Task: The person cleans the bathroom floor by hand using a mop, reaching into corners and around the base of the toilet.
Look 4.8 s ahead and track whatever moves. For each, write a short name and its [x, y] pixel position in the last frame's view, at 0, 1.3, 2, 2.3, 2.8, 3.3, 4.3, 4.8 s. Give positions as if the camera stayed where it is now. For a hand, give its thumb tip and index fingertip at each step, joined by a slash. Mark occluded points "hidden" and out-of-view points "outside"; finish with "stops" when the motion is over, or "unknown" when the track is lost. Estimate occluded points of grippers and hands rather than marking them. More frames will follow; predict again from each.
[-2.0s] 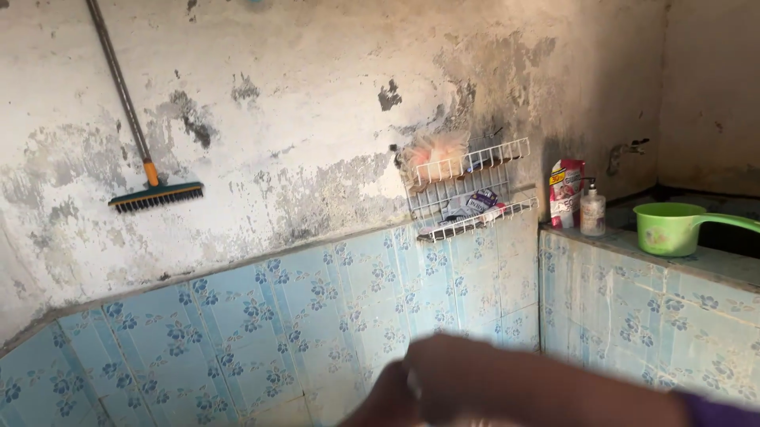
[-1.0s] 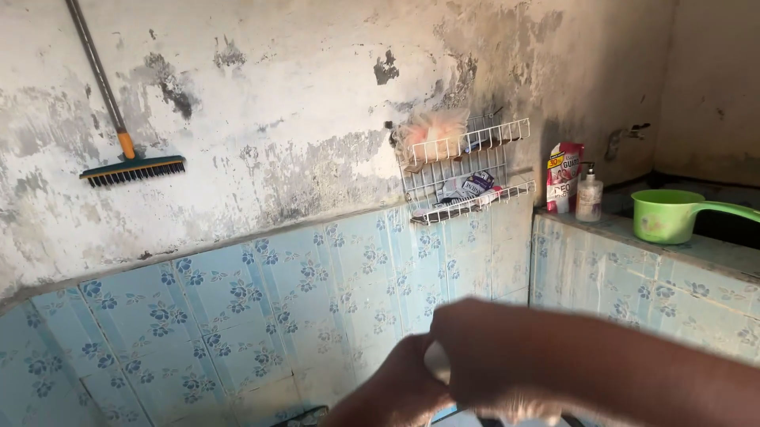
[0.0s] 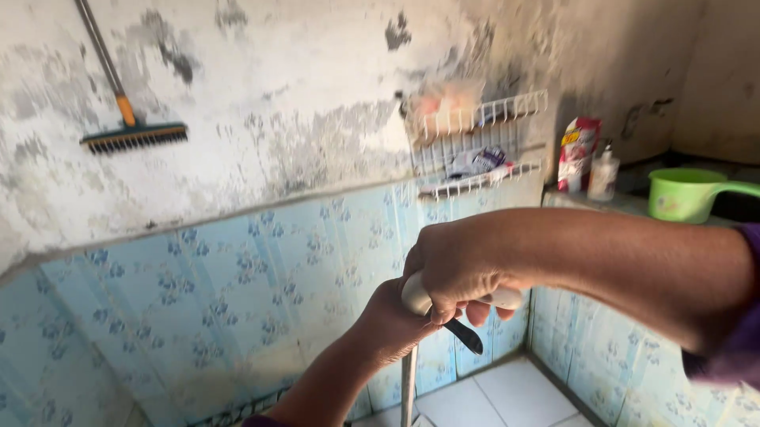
white flat mop with metal pole: [410, 374] [385, 389] [417, 412] [408, 403] [434, 402] [416, 374] [409, 390] [429, 386]
left hand: [452, 316]/[446, 305] [425, 322]/[411, 287] [479, 338]/[466, 312] [461, 344]/[455, 311] [502, 361]/[489, 327] [464, 327]/[456, 298] [453, 339]/[443, 302] [483, 341]/[479, 316]
right hand: [437, 322]/[418, 309] [391, 321]/[386, 318] [435, 322]/[455, 325] [407, 338]/[419, 322] [478, 340]/[475, 324] [431, 326]/[425, 306] [422, 337]/[408, 321] [454, 317]/[457, 322]

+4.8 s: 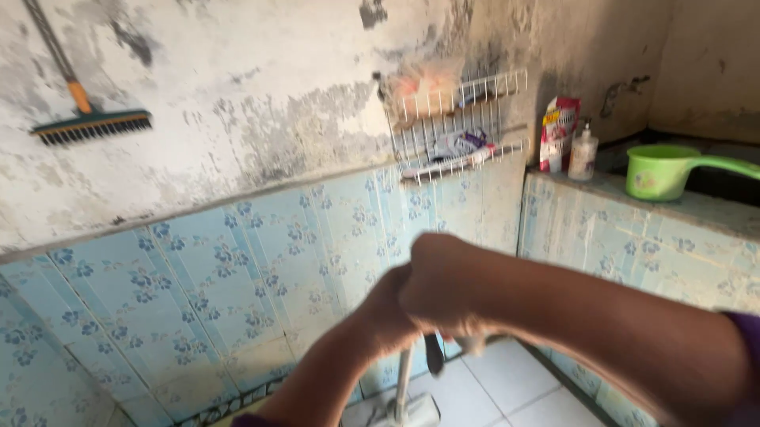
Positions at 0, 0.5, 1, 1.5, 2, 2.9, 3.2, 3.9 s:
white flat mop with metal pole: [405, 365] [390, 357] [394, 376] [375, 365] [384, 340] [358, 380] [367, 370] [408, 388]
left hand: [460, 318]/[457, 292] [428, 299]/[428, 283] [453, 337]/[450, 314] [421, 322]/[418, 298] [434, 278]/[433, 255] [398, 318]/[400, 298] [421, 301]/[390, 269] [440, 334]/[428, 296]
right hand: [428, 295]/[433, 300] [402, 315]/[405, 300] [425, 320]/[428, 315] [387, 320]/[386, 302] [385, 276]/[394, 272] [353, 340]/[362, 328] [368, 286]/[373, 295] [374, 333]/[389, 341]

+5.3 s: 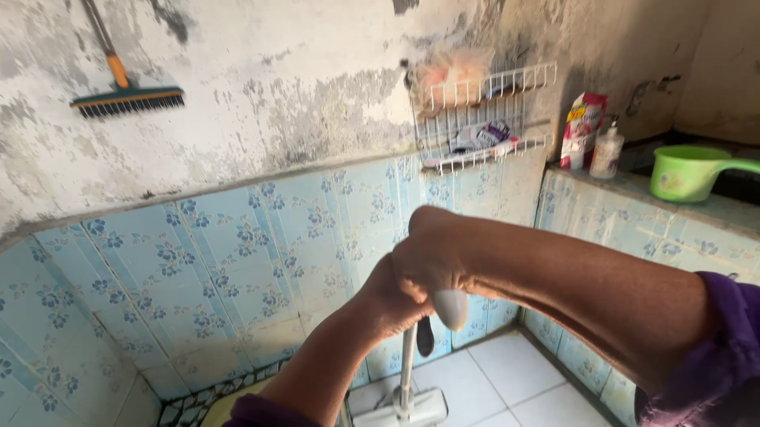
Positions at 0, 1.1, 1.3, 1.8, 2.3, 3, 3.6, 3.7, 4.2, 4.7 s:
white flat mop with metal pole: [408, 346] [400, 329] [390, 336] [375, 360] [379, 331] [392, 339] [391, 331] [389, 346] [390, 324] [384, 338]
left hand: [449, 304]/[441, 279] [436, 280]/[426, 255] [417, 287]/[408, 263] [399, 310]/[398, 285] [401, 278]/[398, 245] [420, 296]/[422, 250] [405, 298]/[397, 271] [412, 309]/[404, 281] [421, 281]/[420, 251] [384, 293]/[383, 266]
right hand: [427, 291]/[440, 287] [398, 265]/[402, 256] [378, 278]/[383, 266] [377, 319]/[382, 306] [364, 276]/[371, 267] [388, 291]/[396, 284] [382, 292]/[389, 286] [382, 299]/[390, 289] [388, 267]/[390, 262] [370, 293]/[365, 291]

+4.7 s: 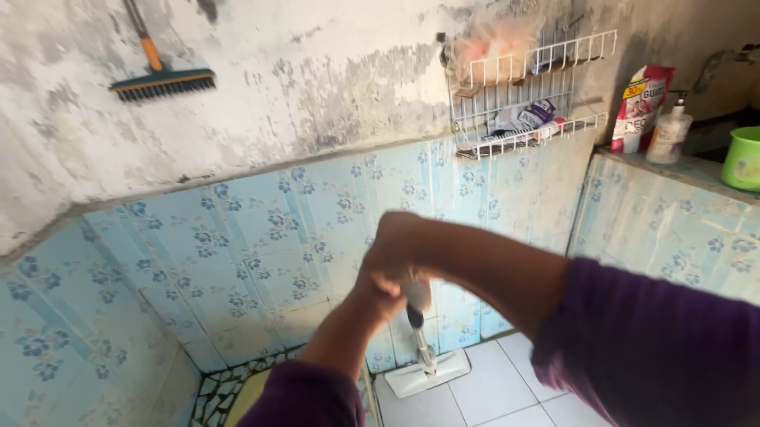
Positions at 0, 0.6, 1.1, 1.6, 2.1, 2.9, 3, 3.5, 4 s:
white flat mop with metal pole: [418, 332] [428, 330] [402, 334] [425, 352] [428, 363] [425, 334] [417, 344] [395, 373] [405, 342]
left hand: [417, 284]/[416, 255] [463, 277]/[457, 228] [407, 287]/[401, 260] [469, 307]/[463, 260] [457, 318]/[445, 287] [464, 284]/[449, 256] [447, 295]/[435, 265] [426, 321]/[418, 284] [434, 294]/[426, 267]
right hand: [405, 285]/[399, 283] [420, 260]/[413, 258] [374, 284]/[371, 281] [425, 271]/[418, 266] [423, 319]/[417, 313] [433, 263]/[424, 257] [416, 289]/[409, 283] [389, 332]/[382, 325] [395, 297]/[389, 292]

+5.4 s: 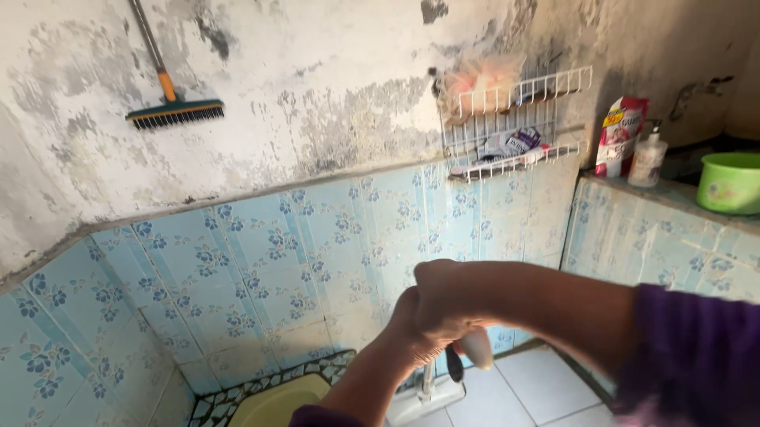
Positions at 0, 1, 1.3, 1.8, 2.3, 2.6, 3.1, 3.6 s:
white flat mop with metal pole: [429, 371] [437, 352] [444, 369] [414, 336] [450, 334] [438, 316] [451, 347] [456, 324]
left hand: [482, 322]/[476, 311] [475, 314]/[462, 291] [480, 253]/[453, 227] [429, 276]/[407, 248] [491, 271]/[484, 256] [465, 267]/[460, 249] [492, 306]/[485, 282] [490, 288]/[484, 272]
right hand: [457, 336]/[447, 329] [462, 320]/[466, 308] [445, 247]/[457, 245] [388, 277]/[391, 273] [455, 268]/[471, 258] [414, 268]/[434, 255] [474, 302]/[469, 294] [469, 280]/[471, 277]

